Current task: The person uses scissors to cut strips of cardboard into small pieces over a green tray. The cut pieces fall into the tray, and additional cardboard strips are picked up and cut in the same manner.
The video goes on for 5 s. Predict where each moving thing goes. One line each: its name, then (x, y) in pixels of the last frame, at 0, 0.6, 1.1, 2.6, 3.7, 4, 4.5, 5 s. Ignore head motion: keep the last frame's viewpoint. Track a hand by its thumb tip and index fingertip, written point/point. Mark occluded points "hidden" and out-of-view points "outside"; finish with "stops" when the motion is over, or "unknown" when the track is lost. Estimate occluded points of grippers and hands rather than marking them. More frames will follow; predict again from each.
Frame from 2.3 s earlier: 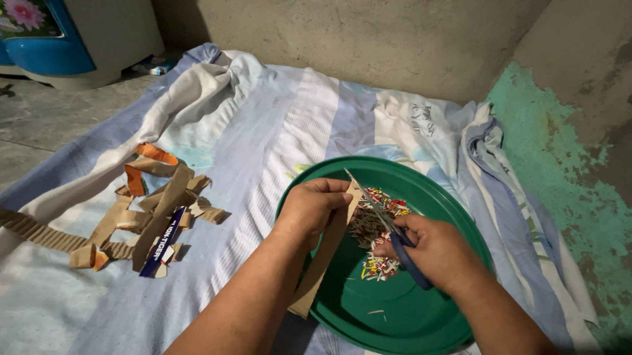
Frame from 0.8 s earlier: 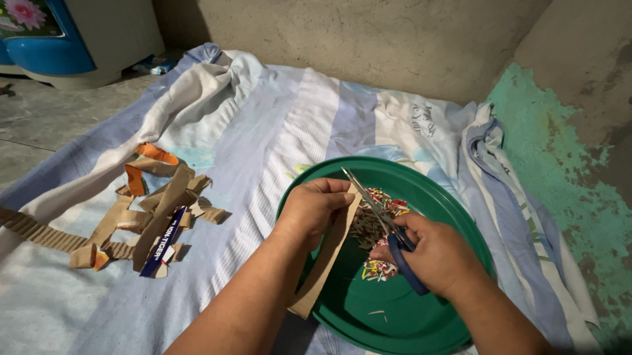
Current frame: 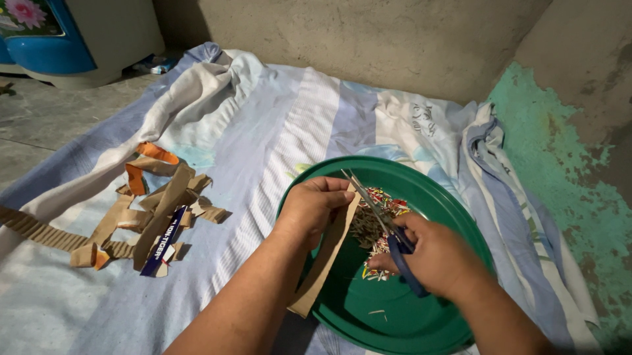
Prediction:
right hand: (368, 262)/(391, 228) (372, 251)/(391, 232) (374, 248)/(392, 231) (373, 252)/(391, 233) (368, 258)/(389, 233) (378, 254)/(386, 233) (372, 257)/(393, 233) (366, 265)/(392, 230)

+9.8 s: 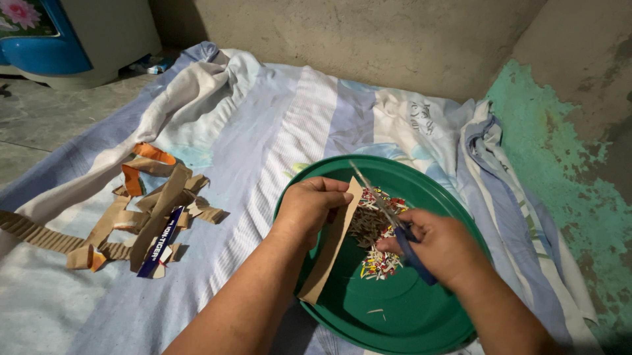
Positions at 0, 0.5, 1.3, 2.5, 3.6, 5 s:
right hand: (379, 247)/(395, 224) (368, 257)/(390, 229) (375, 250)/(396, 233) (373, 252)/(394, 229) stops

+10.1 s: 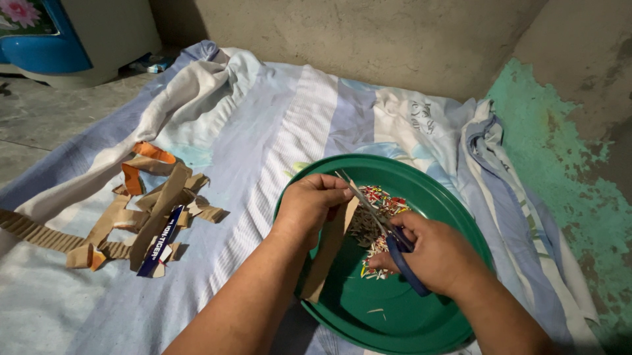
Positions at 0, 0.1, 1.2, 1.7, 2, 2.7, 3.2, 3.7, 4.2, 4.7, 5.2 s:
blue-handled scissors: (382, 226) (382, 226) (384, 226) (383, 225) (388, 222) (388, 221) (395, 219) (389, 221) stops
long brown cardboard strip: (329, 244) (329, 244) (331, 242) (334, 243) (334, 237) (334, 237) (331, 235) stops
right hand: (368, 261)/(391, 224) (367, 261)/(391, 224) (368, 263)/(395, 223) (368, 258)/(395, 228) (373, 250)/(396, 226) (371, 252)/(396, 224) (377, 248)/(398, 229) (371, 252)/(397, 226) (371, 254)/(393, 227) (373, 250)/(396, 232) (369, 259)/(395, 223)

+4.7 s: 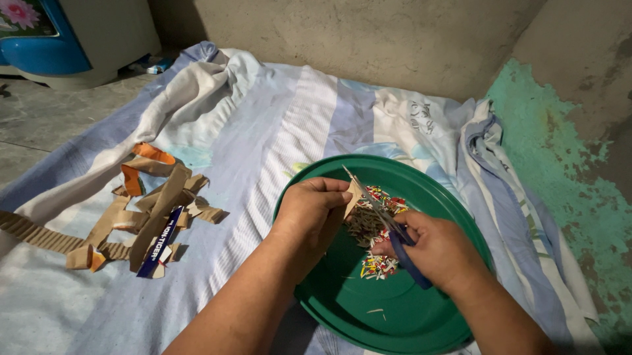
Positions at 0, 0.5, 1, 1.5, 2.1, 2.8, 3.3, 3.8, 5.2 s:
right hand: (372, 250)/(394, 232) (368, 259)/(394, 223) (367, 254)/(393, 229) (372, 246)/(391, 227) (368, 258)/(393, 220) (374, 250)/(389, 230) (366, 262)/(391, 224) stops

